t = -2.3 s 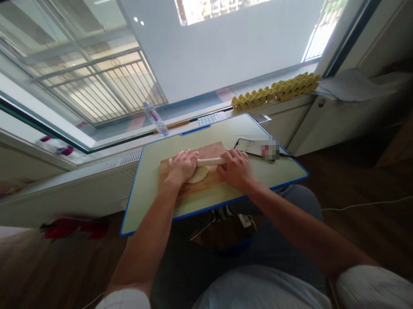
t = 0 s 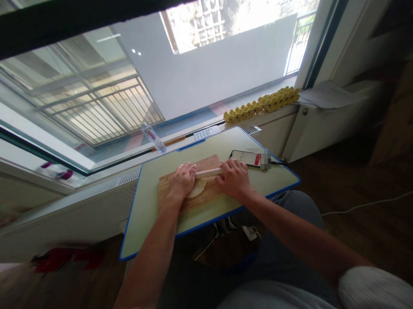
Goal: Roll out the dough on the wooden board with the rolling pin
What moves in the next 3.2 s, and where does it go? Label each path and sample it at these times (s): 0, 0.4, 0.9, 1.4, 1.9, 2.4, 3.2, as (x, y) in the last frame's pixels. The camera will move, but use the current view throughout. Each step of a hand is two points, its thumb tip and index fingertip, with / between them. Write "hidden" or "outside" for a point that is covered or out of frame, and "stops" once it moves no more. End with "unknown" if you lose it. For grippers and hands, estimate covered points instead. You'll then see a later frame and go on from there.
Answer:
wooden rolling pin: (206, 173) (203, 181) (207, 173) (206, 176) (207, 177) (206, 171) (200, 176)
left hand: (195, 169)/(195, 165) (202, 198)/(195, 182) (200, 171)/(196, 166) (199, 179)/(195, 171) (206, 190)/(190, 178) (200, 163)/(199, 161) (192, 175)/(186, 166)

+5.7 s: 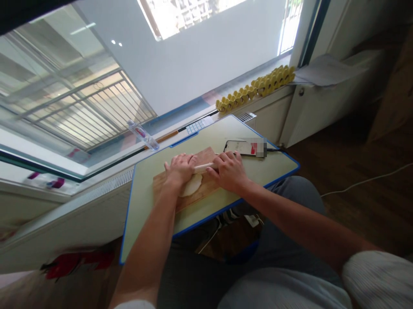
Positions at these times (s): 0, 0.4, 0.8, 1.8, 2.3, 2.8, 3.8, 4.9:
wooden rolling pin: (203, 167) (203, 179) (203, 167) (204, 166) (203, 184) (199, 169) (199, 171) (205, 184)
left hand: (193, 158)/(194, 156) (204, 190)/(196, 175) (196, 160)/(198, 155) (198, 158)/(200, 155) (207, 199)/(204, 183) (187, 165)/(189, 162) (189, 173)/(187, 166) (203, 200)/(193, 184)
right hand: (207, 168)/(214, 166) (207, 166)/(214, 167) (209, 166)/(215, 164) (209, 167)/(213, 164) (204, 175)/(211, 171) (206, 172)/(210, 164) (209, 174)/(210, 165) (220, 184)/(220, 171)

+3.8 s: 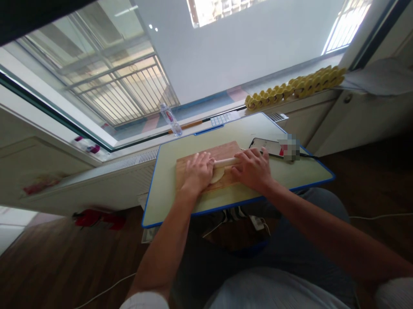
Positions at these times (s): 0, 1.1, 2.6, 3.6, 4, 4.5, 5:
wooden rolling pin: (222, 162) (228, 175) (231, 152) (232, 150) (225, 149) (211, 158) (211, 159)
flat piece of dough: (214, 173) (214, 173) (210, 176) (190, 144) (209, 165) stops
left hand: (213, 162)/(211, 156) (225, 189)/(216, 172) (208, 164)/(205, 158) (191, 147)/(192, 147) (192, 157)/(192, 152) (198, 152)/(203, 154) (199, 152)/(203, 153)
right hand: (232, 166)/(234, 159) (242, 179)/(244, 166) (226, 150)/(228, 149) (227, 151)/(228, 150) (222, 151)/(223, 149) (217, 156)/(221, 154) (217, 153)/(225, 157)

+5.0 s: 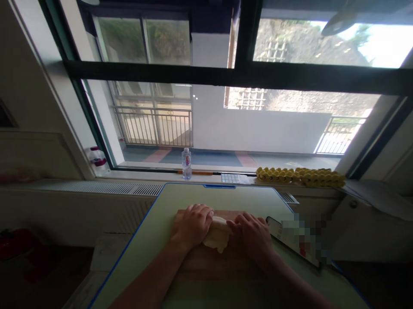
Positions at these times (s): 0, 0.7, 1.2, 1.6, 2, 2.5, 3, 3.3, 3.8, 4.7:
wooden rolling pin: (221, 223) (222, 219) (221, 217) (223, 231) (221, 225) (222, 218) (227, 231) (225, 218) (228, 225) (224, 215)
left hand: (211, 210)/(214, 211) (208, 210)/(211, 210) (211, 210)/(212, 208) (215, 243)/(212, 224) (217, 220)/(211, 210) (216, 210)/(216, 206) (222, 237)/(217, 223) (219, 208)/(220, 205) (223, 229)/(220, 214) (223, 202)/(222, 199)
right hand: (231, 219)/(237, 226) (232, 224)/(233, 221) (231, 218)/(233, 218) (233, 219)/(235, 227) (233, 218)/(235, 222) (235, 216)/(238, 223) (234, 219)/(238, 224) (235, 217)/(239, 222) (238, 216)/(240, 223) (236, 216)/(238, 218)

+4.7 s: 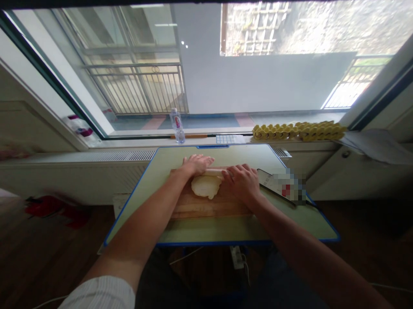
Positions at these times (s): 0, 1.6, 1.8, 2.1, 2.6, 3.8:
wooden rolling pin: (214, 173) (214, 174) (215, 176) (215, 181) (217, 180) (221, 172)
left hand: (213, 162)/(214, 159) (214, 166)/(212, 162) (212, 173)/(209, 167) (220, 192)/(208, 175) (214, 192)/(214, 174) (211, 160)/(214, 161)
right hand: (224, 171)/(227, 174) (227, 170)/(229, 176) (228, 170)/(228, 176) (227, 172)/(228, 178) (228, 182)/(226, 178) (231, 177)/(229, 171)

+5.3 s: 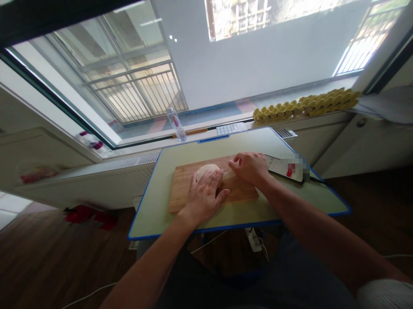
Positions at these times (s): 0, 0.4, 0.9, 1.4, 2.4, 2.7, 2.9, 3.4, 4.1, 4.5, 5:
wooden rolling pin: (226, 174) (223, 166) (226, 166) (226, 170) (223, 167) (223, 165) (225, 167) (225, 169) (226, 173) (228, 178) (228, 177)
left hand: (229, 189)/(226, 170) (218, 161)/(217, 154) (223, 155)/(222, 152) (221, 172)/(224, 163) (218, 161)/(218, 157) unknown

